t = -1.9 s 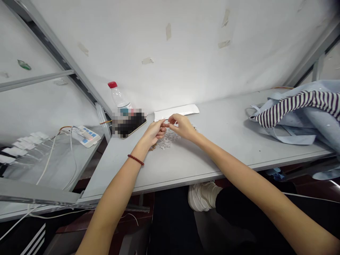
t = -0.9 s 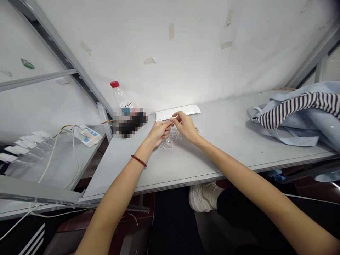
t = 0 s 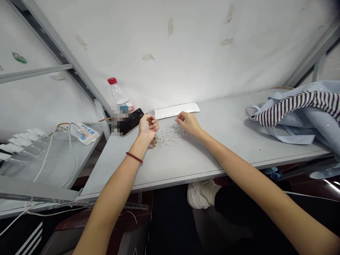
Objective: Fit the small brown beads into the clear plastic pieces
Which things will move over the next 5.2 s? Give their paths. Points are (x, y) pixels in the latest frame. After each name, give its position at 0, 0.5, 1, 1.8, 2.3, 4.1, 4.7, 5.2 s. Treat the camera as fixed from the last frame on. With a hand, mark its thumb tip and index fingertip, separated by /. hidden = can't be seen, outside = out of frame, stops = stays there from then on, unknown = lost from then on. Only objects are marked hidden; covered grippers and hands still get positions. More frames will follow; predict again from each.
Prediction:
handful of small brown beads: (150, 123) (154, 124) hidden hidden (158, 125) hidden hidden (154, 121)
left hand: (154, 116)/(151, 118) (158, 118)/(158, 119) (167, 116)/(169, 125) (166, 117)/(164, 126) (164, 119)/(162, 121) unknown
right hand: (176, 119)/(177, 121) (183, 121)/(181, 121) (173, 120)/(172, 119) (175, 124)/(173, 124) (189, 123)/(187, 122) (175, 123)/(173, 125) (176, 123)/(175, 126) (186, 124)/(186, 125)

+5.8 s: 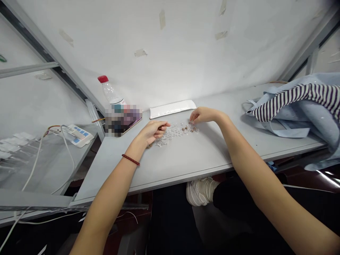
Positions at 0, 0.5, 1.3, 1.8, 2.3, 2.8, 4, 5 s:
handful of small brown beads: (160, 128) hidden hidden hidden (160, 125) (153, 124) (164, 130) (154, 123)
small clear plastic piece: (190, 121) (177, 119) (169, 122) (173, 123) (172, 122) hidden hidden hidden
left hand: (168, 122)/(169, 126) (169, 119)/(170, 127) (169, 119)/(168, 128) (165, 116)/(164, 123) (165, 120)/(164, 122) (159, 119)/(161, 118) (171, 119)/(171, 129) (159, 118)/(158, 120)
right hand: (195, 123)/(190, 122) (182, 122)/(180, 122) (172, 125)/(170, 128) (176, 125)/(175, 128) (173, 124)/(174, 127) (182, 119)/(178, 120) (179, 125)/(176, 125) (183, 124)/(181, 124)

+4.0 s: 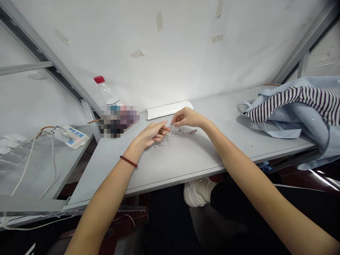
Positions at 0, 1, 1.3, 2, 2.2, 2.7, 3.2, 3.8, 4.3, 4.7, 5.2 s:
handful of small brown beads: (161, 131) (151, 124) (154, 127) (161, 130) (159, 129) (155, 126) (150, 123) (155, 127) (160, 128) (155, 126) (149, 124)
small clear plastic piece: hidden hidden (181, 130) (167, 124) (166, 123) (167, 124) hidden hidden hidden hidden hidden
small clear plastic piece: hidden hidden hidden hidden hidden hidden hidden (190, 128) (170, 117) (168, 121) hidden
left hand: (168, 120)/(168, 130) (156, 119)/(155, 121) (159, 121)/(157, 124) (168, 122)/(165, 129) (167, 121)/(166, 128) (167, 121)/(166, 129) (155, 119)/(154, 119) (161, 122)/(162, 123) (166, 121)/(168, 126) (168, 119)/(166, 128) (152, 119)/(152, 119)
right hand: (176, 126)/(173, 126) (181, 125)/(178, 125) (184, 133)/(184, 132) (169, 126)/(168, 124) (169, 124)/(168, 125) (172, 125)/(171, 127) (180, 124)/(182, 123) (191, 133)/(192, 129) (172, 120)/(174, 119) (168, 122)/(171, 126) (185, 127)/(185, 127)

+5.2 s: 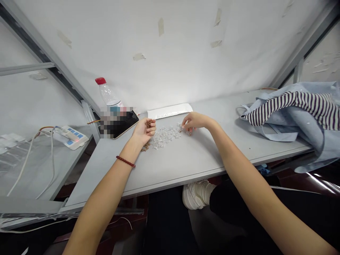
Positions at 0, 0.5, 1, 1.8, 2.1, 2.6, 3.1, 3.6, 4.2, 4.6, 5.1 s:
handful of small brown beads: (149, 125) (152, 127) (157, 128) (153, 127) (153, 125) (157, 129) (160, 130) (143, 127) (147, 135) (144, 139) (144, 139)
small clear plastic piece: hidden hidden hidden hidden hidden (176, 123) (166, 123) (176, 124) hidden hidden hidden
left hand: (152, 121)/(152, 120) (157, 123)/(157, 124) (161, 121)/(163, 126) (159, 121)/(156, 125) (158, 122)/(156, 123) (162, 124)/(163, 125) (167, 121)/(165, 128) (147, 123)/(146, 125) (151, 132)/(151, 135) (148, 131)/(150, 131) (138, 134)/(139, 132)
right hand: (184, 129)/(184, 129) (180, 131)/(177, 130) (169, 123)/(172, 120) (173, 124)/(175, 125) (179, 128)/(184, 128) (178, 127)/(177, 126) (166, 124)/(167, 125) (177, 126)/(178, 125) (180, 128)/(179, 127) (179, 127)/(177, 127) (178, 125)/(175, 125)

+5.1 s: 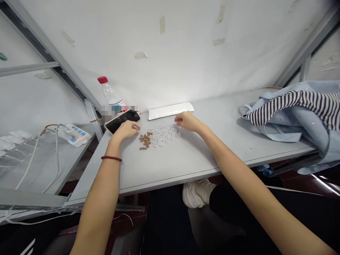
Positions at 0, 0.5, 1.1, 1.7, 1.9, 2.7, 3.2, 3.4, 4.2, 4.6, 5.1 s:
small clear plastic piece: hidden (167, 121) (166, 122) (173, 116) (172, 120) hidden hidden hidden hidden hidden hidden
small clear plastic piece: hidden hidden hidden hidden hidden hidden (177, 123) (172, 118) (165, 120) (163, 123) (172, 119)
left hand: (139, 133)/(141, 131) (159, 121)/(160, 119) (166, 122)/(167, 121) (152, 118)/(153, 115) (144, 128)/(145, 128) (150, 132)/(149, 133) (150, 132)/(148, 133) (154, 123)/(152, 123) (167, 125)/(164, 121) (168, 124)/(163, 124) (153, 123)/(152, 122)
right hand: (179, 124)/(176, 124) (170, 124)/(168, 123) (166, 124)/(166, 124) (174, 118)/(172, 118) (175, 121)/(173, 122) (183, 124)/(178, 124) (179, 122)/(179, 124) (172, 119)/(172, 120) (165, 122)/(166, 122) (165, 125)/(165, 123) (173, 118)/(172, 119)

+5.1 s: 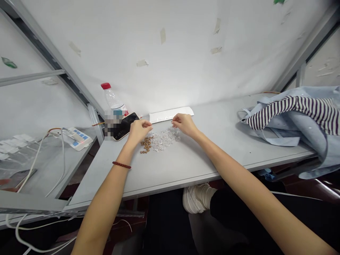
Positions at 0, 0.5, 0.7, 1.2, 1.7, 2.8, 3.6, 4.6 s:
small clear plastic piece: hidden hidden hidden hidden hidden hidden (177, 128) (166, 126)
left hand: (154, 127)/(153, 126) (148, 136)/(148, 135) (151, 137)/(151, 137) (151, 138)/(152, 139) (153, 132)/(152, 134) (161, 127)/(160, 128) (163, 128)/(161, 129) (166, 125)/(164, 124)
right hand: (173, 122)/(172, 123) (181, 122)/(175, 121) (182, 121)/(176, 120) (179, 126)/(173, 127) (178, 126)/(173, 127) (177, 127)/(174, 126) (183, 131)/(178, 130) (169, 128)/(165, 127)

